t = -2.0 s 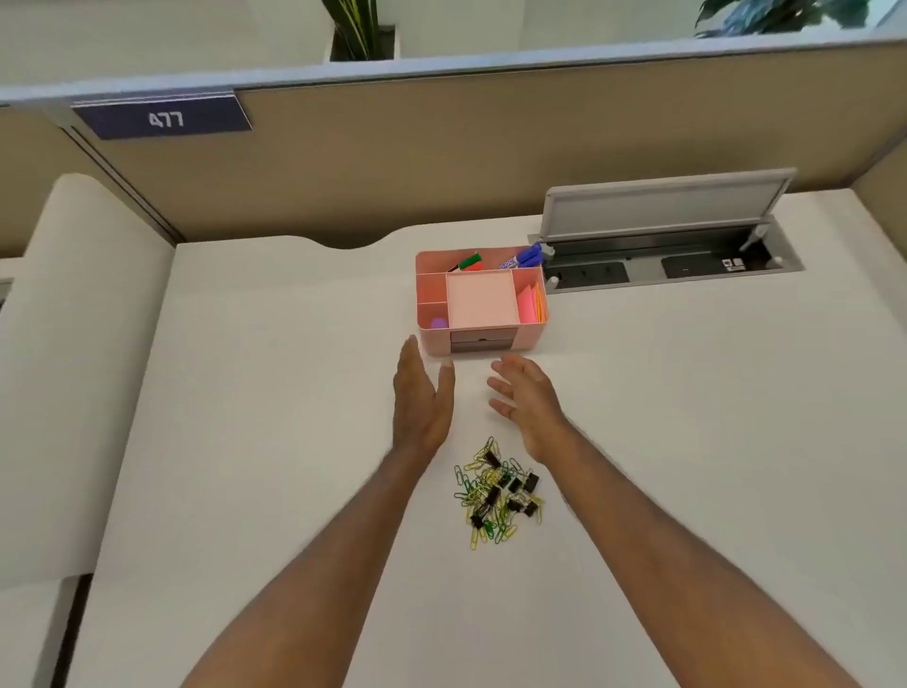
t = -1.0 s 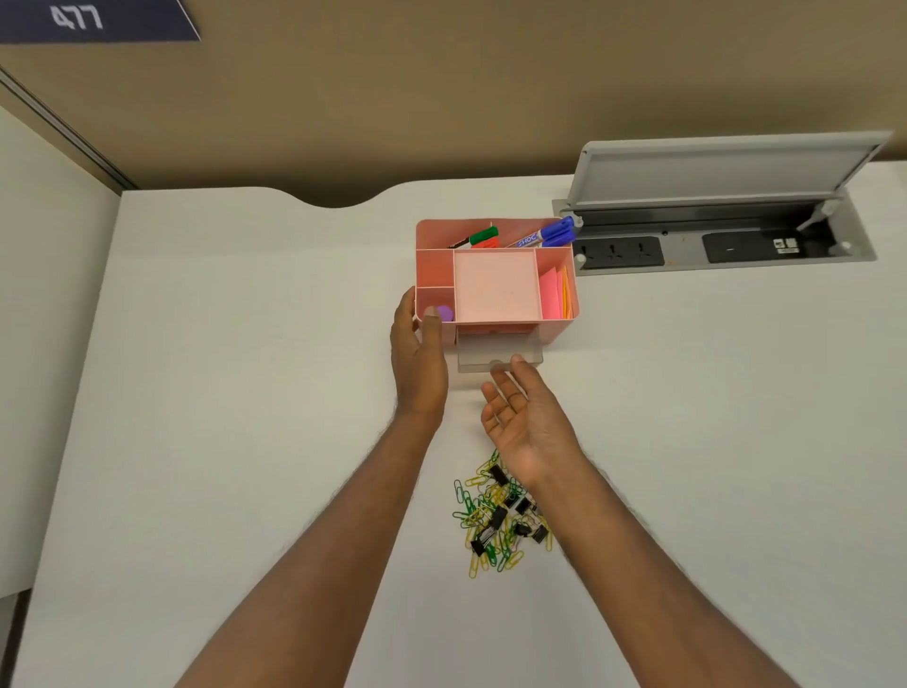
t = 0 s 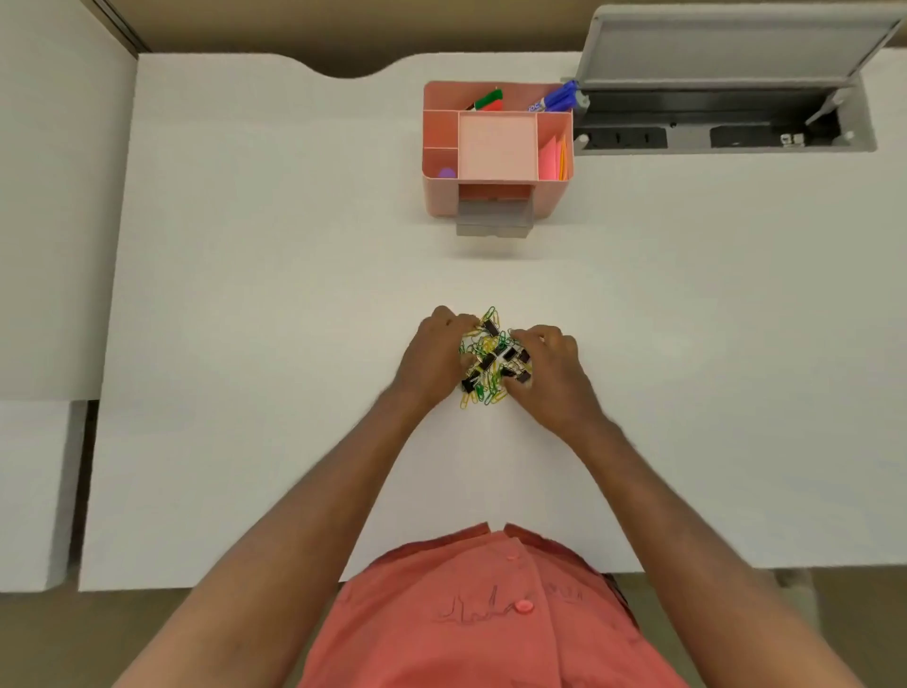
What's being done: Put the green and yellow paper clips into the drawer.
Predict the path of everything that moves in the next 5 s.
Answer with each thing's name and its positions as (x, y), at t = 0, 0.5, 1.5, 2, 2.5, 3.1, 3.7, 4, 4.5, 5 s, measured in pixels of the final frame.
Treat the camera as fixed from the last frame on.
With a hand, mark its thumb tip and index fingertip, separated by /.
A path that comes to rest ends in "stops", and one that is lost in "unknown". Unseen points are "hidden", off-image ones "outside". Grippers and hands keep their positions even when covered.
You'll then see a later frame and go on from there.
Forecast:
black binder clip: (523, 376) (535, 375) (559, 372) stops
black binder clip: (523, 356) (538, 365) (561, 348) stops
bunch of green paper clips: hidden hidden (496, 378) (506, 372) (523, 226) (499, 221) stops
bunch of green and yellow paper clips: hidden hidden (462, 334) (464, 338) (458, 319) (482, 196) (488, 211) stops
left hand: (471, 359)/(474, 323) (461, 351)/(468, 346) (461, 344)/(469, 340) (464, 344)/(472, 341) (457, 319)/(461, 313) (475, 192)/(485, 188) (467, 284)/(476, 274) (454, 364)/(457, 337) (446, 355)/(454, 352) (442, 346)/(453, 338)
right hand: (507, 381)/(517, 337) (517, 382)/(529, 356) (494, 403)/(504, 364) (513, 380)/(506, 377) (521, 230)/(518, 221) (519, 205)/(515, 202) (510, 364)/(513, 353) (494, 414)/(518, 360) (508, 384)/(500, 374) (474, 405)/(492, 370)

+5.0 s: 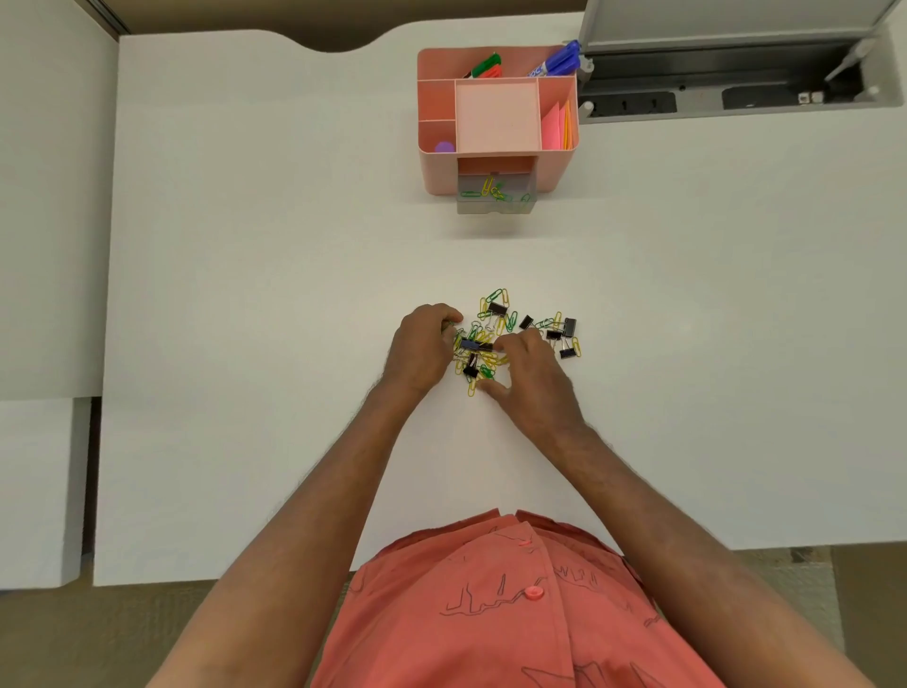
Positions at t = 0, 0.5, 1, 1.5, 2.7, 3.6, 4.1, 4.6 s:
bunch of green and yellow paper clips: (496, 360) (512, 359) (526, 281) (499, 185) stops
bunch of green and yellow paper clips: hidden hidden hidden hidden (520, 362) (506, 346) (509, 351) (514, 348)
left hand: (445, 329)/(457, 321) (436, 321)/(454, 321) (447, 291)/(455, 277) (465, 170)/(483, 161) (481, 395)/(441, 348) (449, 358)/(454, 331) (443, 353)/(459, 343) (447, 355)/(454, 346)
right hand: (481, 389)/(498, 352) (509, 363)/(510, 357) (520, 287)/(515, 272) (524, 178)/(500, 174) (509, 395)/(531, 344) (498, 365)/(503, 336) (520, 359)/(513, 353) (523, 360)/(522, 351)

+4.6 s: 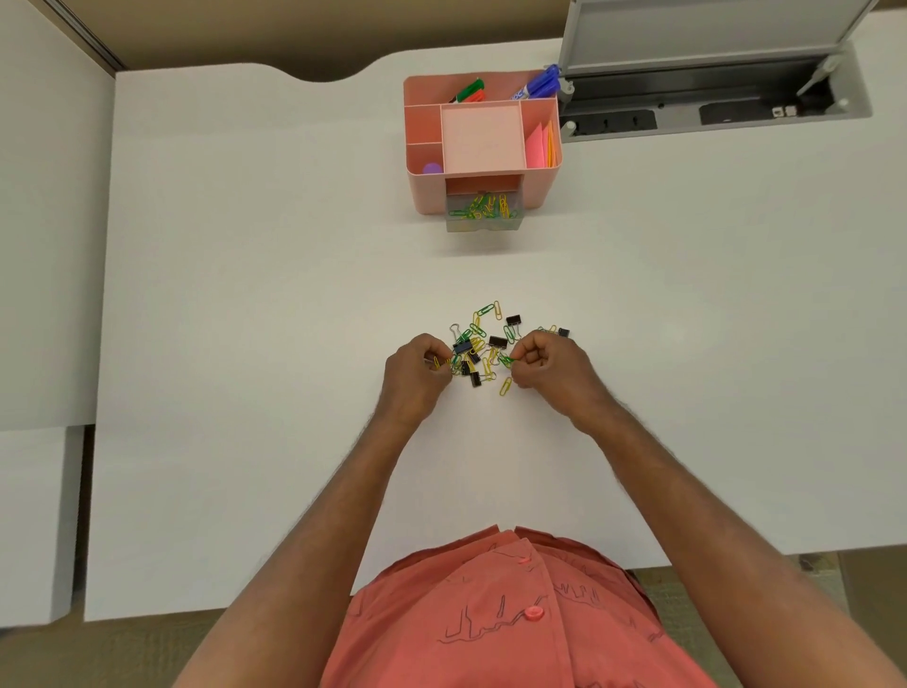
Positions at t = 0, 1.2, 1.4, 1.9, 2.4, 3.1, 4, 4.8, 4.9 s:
black binder clip: (462, 348) (462, 348) (462, 348) (462, 348) (462, 346) (463, 344) (455, 282) stops
black binder clip: (497, 342) (497, 342) (497, 342) (497, 342) hidden hidden (533, 288) stops
black binder clip: (514, 319) (514, 319) (514, 319) (514, 319) (514, 319) (514, 319) (514, 319) (542, 298) (544, 292)
black binder clip: (531, 327) (531, 327) (531, 327) (531, 327) (528, 343) (525, 357) stops
bunch of green and yellow paper clips: (437, 363) (466, 185) (487, 202) (483, 203) (479, 204) hidden hidden hidden hidden
bunch of green and yellow paper clips: (507, 362) (505, 203) (505, 203) (505, 203) (505, 203) hidden hidden hidden hidden
left hand: (442, 370)/(448, 361) (459, 194)/(473, 186) (466, 193)/(483, 189) (474, 213)/(491, 202) (470, 350)/(475, 327) (462, 351)/(469, 337) (461, 316)/(467, 298) (477, 373)/(477, 363) (476, 374)/(479, 360)
right hand: (517, 373)/(515, 364) (519, 182)/(503, 178) (532, 218)/(518, 213) (532, 315)/(521, 308) (516, 363)/(489, 332) (527, 368)/(515, 359) (536, 296)/(538, 282) (543, 308)/(535, 293) (545, 300)/(540, 287)

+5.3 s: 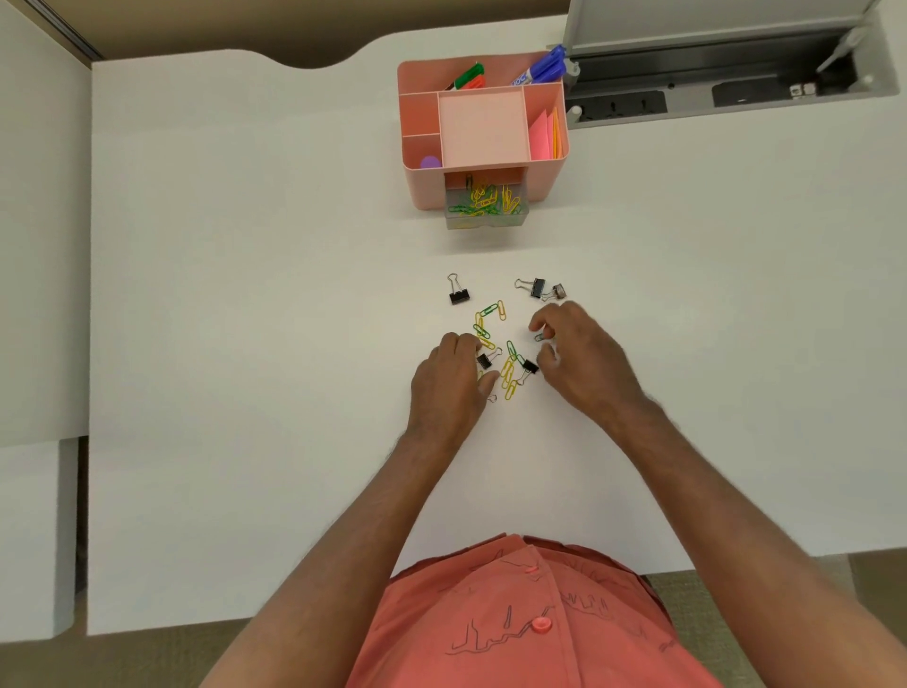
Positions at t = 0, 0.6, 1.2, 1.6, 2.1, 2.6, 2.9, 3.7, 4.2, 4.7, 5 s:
black binder clip: (485, 362) (460, 315) (455, 292) stops
black binder clip: (468, 375) (468, 375) (468, 375) (468, 375) (480, 385) (455, 312) stops
black binder clip: (480, 391) (480, 391) (480, 391) (480, 391) (480, 391) (480, 391) (480, 391) (485, 422) (451, 357) (443, 331) (443, 331)
black binder clip: (530, 366) (529, 360) (525, 294) stops
black binder clip: (566, 368) (566, 368) (566, 368) (569, 363) (572, 357) (562, 290) (559, 283) stops
black binder clip: (561, 346) (561, 346) (561, 346) (561, 346) (561, 346) (561, 346) (561, 346) (581, 312) (581, 302) stops
left hand: (490, 373)/(475, 353) (461, 323)/(453, 312) (455, 321)/(448, 301) (476, 402)/(471, 364) (477, 397)/(477, 376) (451, 321)/(452, 306) (449, 316)/(449, 298) (480, 430)/(487, 408) (451, 367)/(451, 351) (471, 380)/(458, 350) (471, 401)/(460, 359)
right hand: (551, 353)/(535, 333) (534, 362)/(528, 347) (538, 305)/(536, 288) (564, 367)/(575, 332) (566, 364)/(563, 347) (573, 296)/(568, 285) (578, 294)/(576, 285) (574, 320)/(586, 304) (581, 356)/(571, 341) (569, 459)/(585, 424) (568, 495)/(586, 439)

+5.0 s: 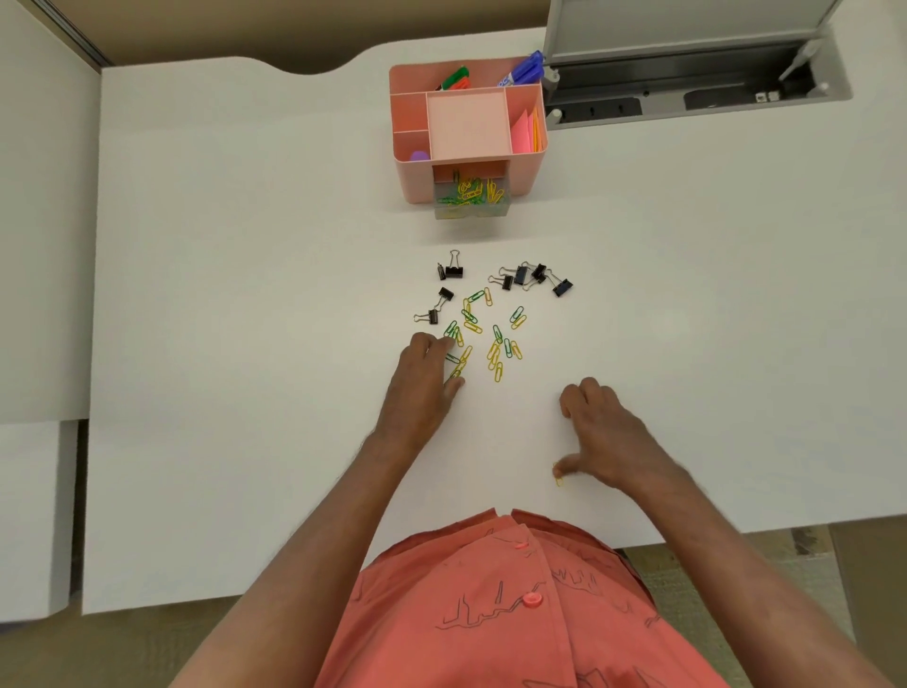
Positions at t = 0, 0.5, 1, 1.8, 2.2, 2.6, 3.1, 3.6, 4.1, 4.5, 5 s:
yellow paper clip: (558, 479) (495, 371) (495, 371) hidden hidden hidden hidden hidden hidden hidden hidden
bunch of green and yellow paper clips: (455, 333) (468, 320) (472, 326) (471, 347) (465, 313) (469, 186) (470, 190) (470, 190) (470, 190) hidden hidden
bunch of green and yellow paper clips: (499, 350) (499, 350) (492, 335) (486, 342) (496, 333) (480, 343) (486, 344) (489, 345) (506, 279) (480, 184) (478, 192)
left hand: (459, 381)/(448, 341) (490, 396)/(454, 312) (469, 373)/(465, 305) (469, 353)/(471, 349) (455, 317)/(460, 309) (449, 185)/(457, 178) (465, 226)/(471, 213) (458, 381)/(452, 330) (456, 351)/(460, 354) (457, 350)/(461, 342) (486, 385)/(471, 332)
right hand: (552, 469)/(569, 416) (497, 347)/(513, 303) (485, 385)/(504, 308) (502, 349)/(497, 341) (500, 342)/(495, 332) (483, 353)/(481, 338) (494, 346)/(486, 341) (496, 351)/(489, 345) (507, 291)/(502, 282) (496, 179)/(479, 175) (517, 288)/(504, 276)

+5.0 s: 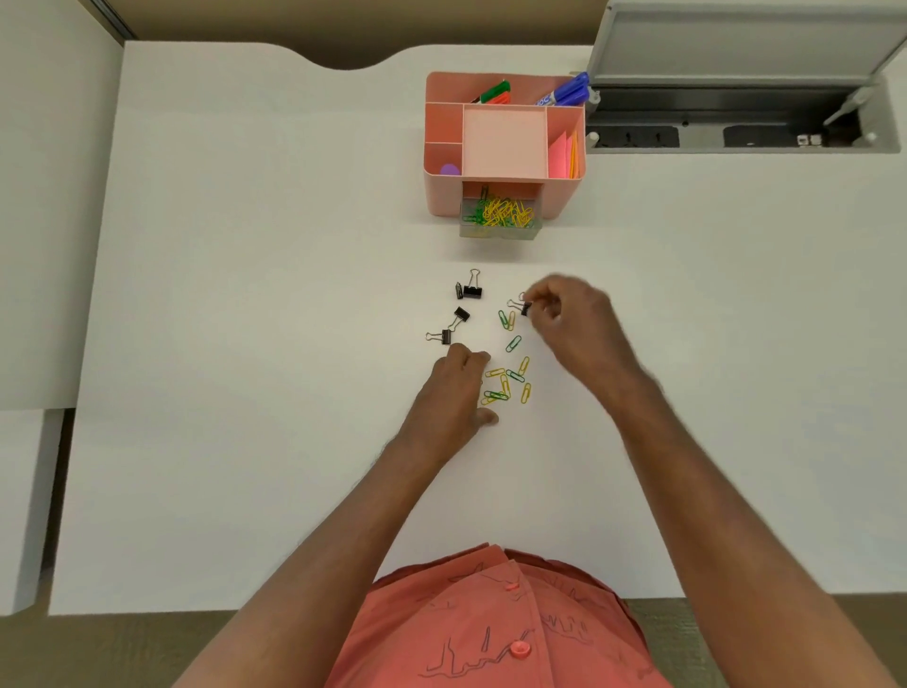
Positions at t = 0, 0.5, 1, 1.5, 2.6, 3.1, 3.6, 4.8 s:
bunch of green and yellow paper clips: (506, 382) (499, 383) (505, 386) (506, 385) (526, 274) (494, 203) (510, 210) (510, 210)
few green and yellow paper clips: hidden hidden hidden hidden (502, 375) (502, 375) (502, 375) (480, 381)
left hand: (495, 413)/(484, 356) (482, 389)/(488, 371) (496, 408)/(480, 355) (485, 387)/(492, 377) (487, 379)/(484, 376) (471, 289)/(467, 288) (489, 200)/(502, 197) (470, 389)/(476, 373)
right hand: (538, 317)/(526, 303) (514, 367)/(511, 315) (531, 394)/(517, 361) (500, 399)/(506, 378) (530, 277)/(527, 266) (514, 193)/(501, 187) (554, 325)/(543, 311) (513, 391)/(491, 375)

